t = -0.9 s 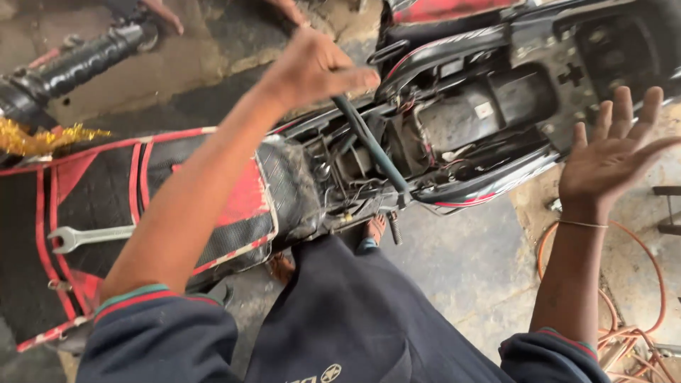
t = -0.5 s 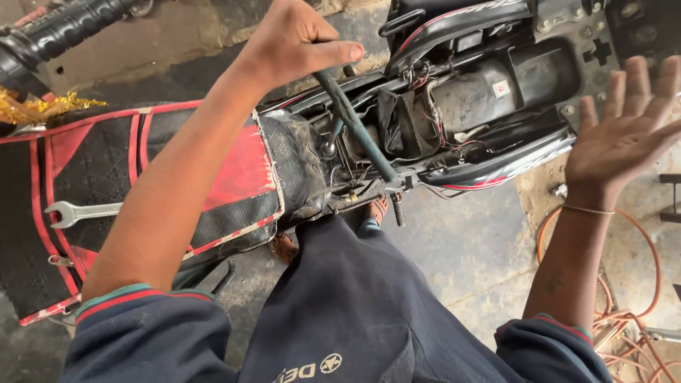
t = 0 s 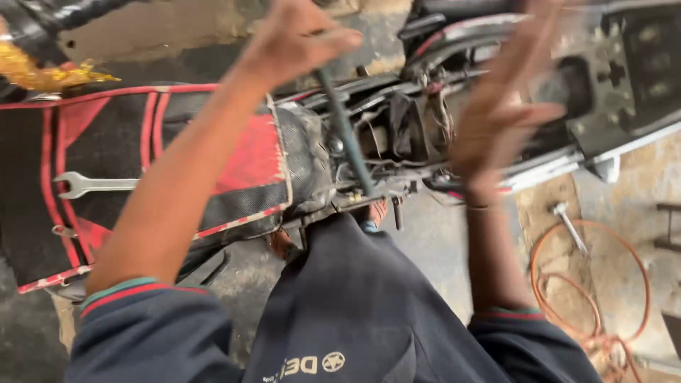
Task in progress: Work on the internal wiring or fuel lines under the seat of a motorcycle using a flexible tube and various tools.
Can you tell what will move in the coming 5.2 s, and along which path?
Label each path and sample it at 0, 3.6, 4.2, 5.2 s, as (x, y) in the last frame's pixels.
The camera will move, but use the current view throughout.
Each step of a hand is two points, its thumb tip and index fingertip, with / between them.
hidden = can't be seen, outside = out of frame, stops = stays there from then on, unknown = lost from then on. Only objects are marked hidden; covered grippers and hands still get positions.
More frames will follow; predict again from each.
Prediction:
dark teal T-handle socket wrench: (337, 115) (311, 121) (320, 145) hidden
left hand: (351, 38)/(318, 50) (304, 118)/(311, 129) (272, 78)/(326, 66) (299, 118)/(232, 90)
right hand: (548, 115)/(563, 32) (324, 83)/(349, 89) (328, 107)/(345, 105) (293, 179)/(279, 141)

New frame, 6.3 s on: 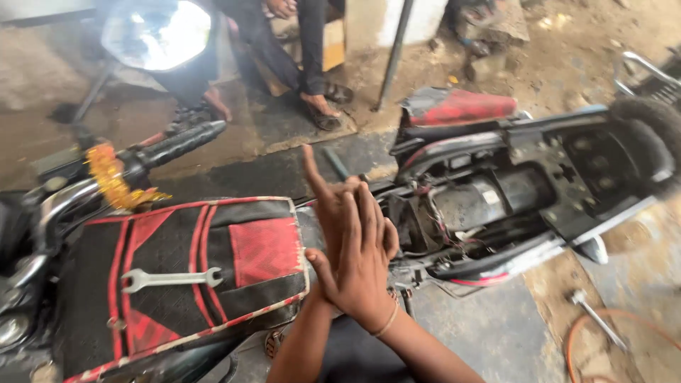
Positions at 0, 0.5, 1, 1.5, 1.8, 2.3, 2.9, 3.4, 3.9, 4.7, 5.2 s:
dark teal T-handle socket wrench: (343, 172) (351, 213) (346, 188) (343, 169) (368, 193) (350, 224) (372, 225) (392, 234) (389, 237) (385, 250) (385, 252)
left hand: (356, 181)/(327, 148) (352, 224)/(331, 209) (394, 230)/(397, 216) (355, 217)/(366, 187) (304, 190)/(315, 187) (293, 218)/(316, 212) (415, 293)/(405, 268) (388, 310)/(405, 273) (370, 304)/(392, 269) (355, 301)/(360, 276) (352, 304)/(357, 304)
right hand: (311, 255)/(359, 195) (375, 157)/(381, 116) (300, 249)/(317, 234) (313, 233)/(321, 216) (371, 275)/(390, 271) (392, 233)/(394, 213) (328, 169)/(324, 171) (385, 168)/(375, 171) (395, 168)/(382, 173) (409, 178)/(394, 183) (409, 183)/(395, 187)

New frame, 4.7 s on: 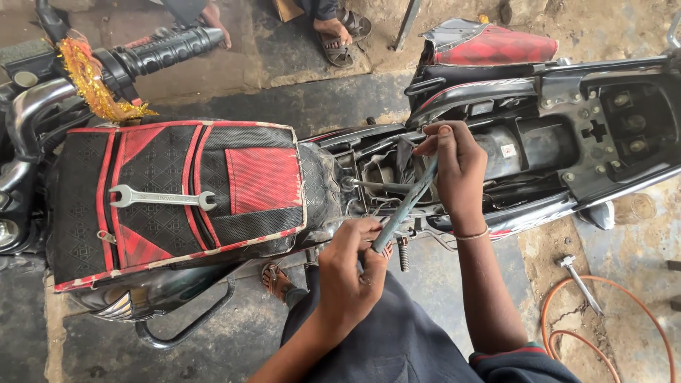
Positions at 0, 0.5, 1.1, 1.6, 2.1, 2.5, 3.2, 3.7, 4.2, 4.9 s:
dark teal T-handle socket wrench: (408, 201) (406, 203) (409, 203) (408, 203) (403, 196) (388, 153) (375, 173) (356, 198) (386, 196) (373, 159)
left hand: (370, 248)/(379, 223) (365, 250)/(370, 251) (373, 251)/(379, 248) (365, 249)/(368, 248) (368, 248)/(370, 243) (386, 249)/(384, 241) (387, 202)/(389, 170) (375, 200)/(375, 190) (382, 193)/(377, 184) (378, 172)/(375, 162)
right hand: (446, 126)/(427, 131) (446, 132)/(427, 135) (456, 133)/(435, 134) (459, 140)/(439, 138) (371, 182)/(432, 127) (356, 210)/(381, 146) (406, 201)/(386, 164) (374, 203)/(365, 181) (350, 198)/(372, 193) (356, 166)/(359, 137)

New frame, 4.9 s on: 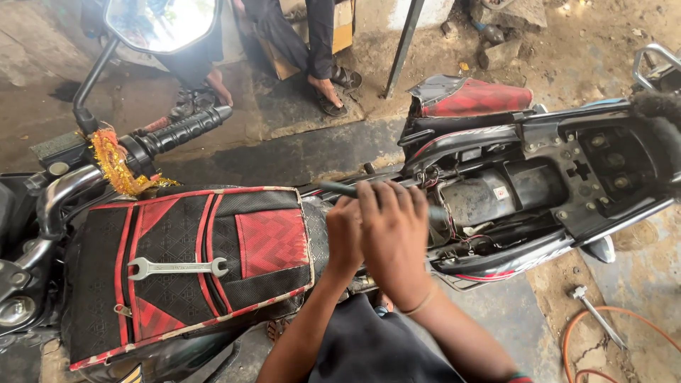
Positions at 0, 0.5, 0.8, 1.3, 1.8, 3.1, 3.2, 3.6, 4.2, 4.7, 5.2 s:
dark teal T-handle socket wrench: (375, 199) (366, 218) (362, 203) (361, 210) (368, 200) (379, 215) (392, 202) (370, 208) (395, 227) (388, 217) (389, 227)
left hand: (380, 210)/(377, 201) (362, 227)/(365, 200) (372, 220)/(374, 214) (374, 206)/(356, 213) (396, 210)/(379, 192) (380, 237)/(375, 220) (378, 233)/(377, 221) (378, 225)/(376, 214) (392, 233)/(373, 224) (405, 219)/(394, 214) (400, 243)/(399, 235)
right hand: (359, 208)/(360, 181) (357, 247)/(376, 241) (370, 232)/(362, 190) (385, 234)/(376, 204) (311, 225)/(367, 168) (331, 248)/(359, 201) (331, 246)/(353, 213) (377, 244)/(388, 186) (415, 191)/(425, 174) (366, 261)/(369, 231) (393, 210)/(382, 191)

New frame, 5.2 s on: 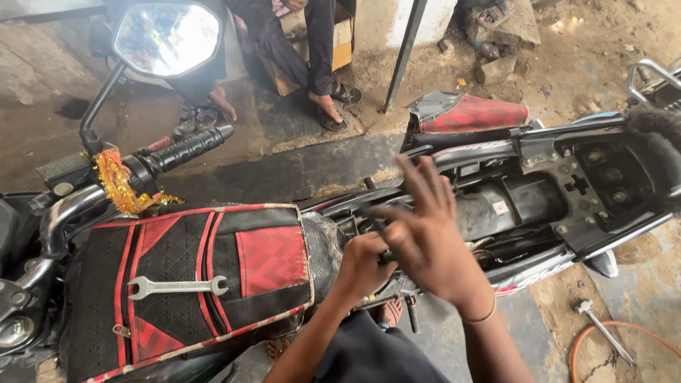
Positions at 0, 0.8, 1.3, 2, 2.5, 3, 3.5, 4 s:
dark teal T-handle socket wrench: (385, 240) (383, 248) (398, 235) (389, 239) (359, 217) (352, 230) (341, 223) (338, 226)
left hand: (398, 256)/(397, 248) (413, 255)/(412, 241) (410, 241)/(403, 240) (393, 245)/(389, 239) (379, 230)/(374, 236) (377, 230)/(372, 238) (374, 245)/(373, 242) (364, 223)/(364, 235)
right hand: (387, 226)/(376, 206) (386, 243)/(386, 235) (409, 216)/(392, 198) (380, 261)/(369, 241) (378, 260)/(373, 215) (384, 245)/(386, 229) (324, 256)/(353, 219) (379, 262)/(396, 224)

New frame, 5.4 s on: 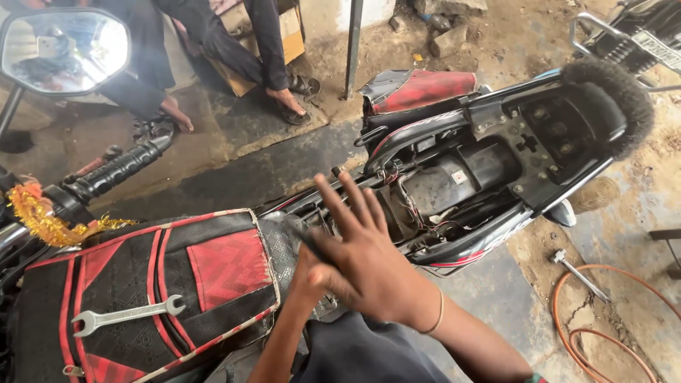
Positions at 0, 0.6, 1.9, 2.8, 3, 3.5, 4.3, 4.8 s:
dark teal T-handle socket wrench: (317, 245) (350, 245) (339, 245) (316, 277) (338, 250) (300, 234) hidden hidden
left hand: (343, 251)/(337, 259) (363, 238)/(363, 244) (347, 242)/(348, 252) (349, 233)/(351, 245) (346, 228)/(349, 245) (322, 220)/(331, 238) (334, 233)/(336, 240) (343, 242)/(343, 241)
right hand: (310, 275)/(313, 233) (360, 269)/(377, 257) (336, 296)/(350, 271) (305, 311)/(309, 268) (310, 339)/(328, 293) (344, 274)/(344, 231) (281, 322)/(312, 283) (292, 319)/(309, 288)

